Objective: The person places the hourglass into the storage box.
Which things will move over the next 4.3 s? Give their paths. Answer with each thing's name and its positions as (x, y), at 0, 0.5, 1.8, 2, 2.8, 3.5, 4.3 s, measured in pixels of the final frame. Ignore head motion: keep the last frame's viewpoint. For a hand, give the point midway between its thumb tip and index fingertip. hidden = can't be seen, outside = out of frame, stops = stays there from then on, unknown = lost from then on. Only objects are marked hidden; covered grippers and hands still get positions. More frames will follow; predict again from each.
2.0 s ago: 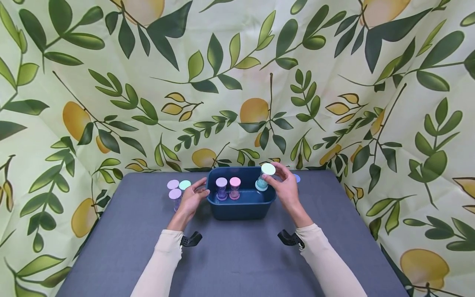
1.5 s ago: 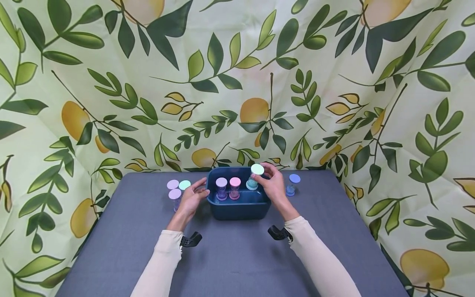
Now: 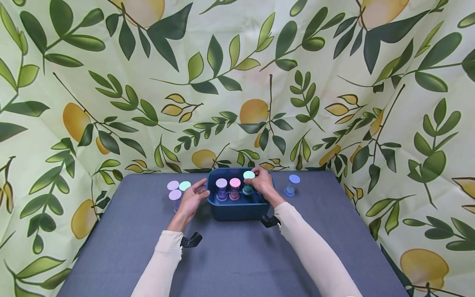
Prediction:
right hand: (250, 178) (250, 182) (250, 182) (251, 179) (262, 172) (273, 175) (279, 181)

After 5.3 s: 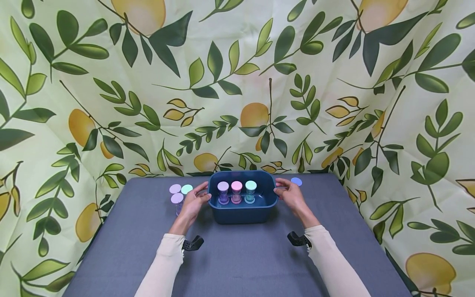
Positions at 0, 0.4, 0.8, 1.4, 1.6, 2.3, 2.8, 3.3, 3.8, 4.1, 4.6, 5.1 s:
blue hourglass: (295, 186) (295, 186) (295, 186) (295, 186) (295, 186) (294, 188) (293, 187) (294, 188) (294, 184) (294, 182) (292, 180) (287, 177)
right hand: (278, 185) (283, 183) (294, 181) (303, 181) (303, 181) (300, 181) (300, 182) (300, 181) (301, 177) (301, 174) (299, 171) (293, 168)

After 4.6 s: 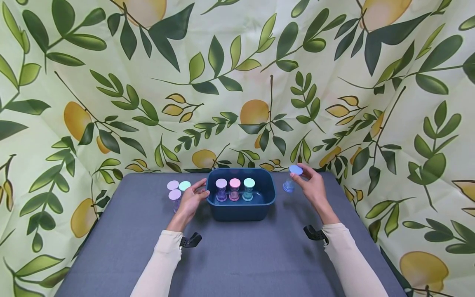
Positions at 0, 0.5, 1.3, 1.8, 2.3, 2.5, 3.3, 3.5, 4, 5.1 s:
blue hourglass: (292, 178) (288, 175) (270, 177) (255, 181) (242, 186) (238, 186) (225, 194) (223, 195) (221, 198) (220, 202)
right hand: (298, 169) (293, 166) (274, 168) (258, 173) (243, 179) (239, 180) (225, 190) (223, 192) (220, 197) (221, 203)

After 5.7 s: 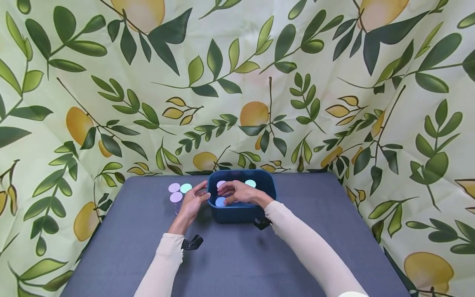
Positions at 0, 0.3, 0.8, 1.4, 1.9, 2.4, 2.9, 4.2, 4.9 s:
left hand: (210, 188) (210, 189) (210, 189) (209, 189) (209, 189) (210, 189) (210, 188) (208, 188) (192, 192)
right hand: (222, 198) (227, 192) (238, 184) (252, 180) (268, 176) (281, 176) (280, 182) stops

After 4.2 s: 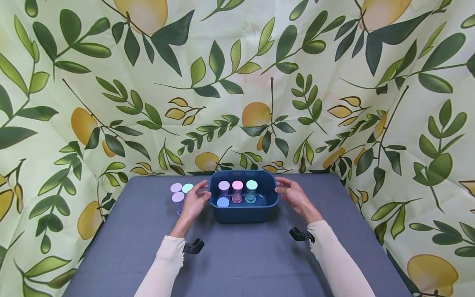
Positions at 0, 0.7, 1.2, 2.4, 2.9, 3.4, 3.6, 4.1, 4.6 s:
left hand: (209, 188) (194, 192) (174, 194) (178, 200) (179, 200) (179, 201) (178, 202) (177, 201) (180, 194)

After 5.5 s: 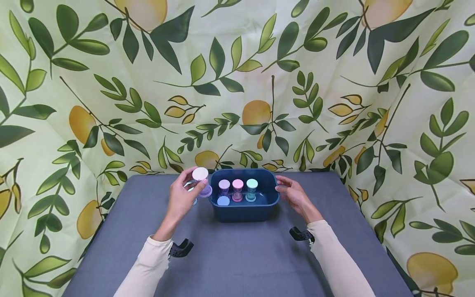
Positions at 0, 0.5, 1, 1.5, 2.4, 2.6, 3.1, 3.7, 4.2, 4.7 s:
purple hourglass: (203, 182) (221, 181) (235, 181) (245, 186) (254, 192) (256, 193) (258, 197) (261, 200) stops
left hand: (203, 175) (223, 174) (238, 174) (249, 180) (258, 188) (260, 191) (264, 196) (266, 201) stops

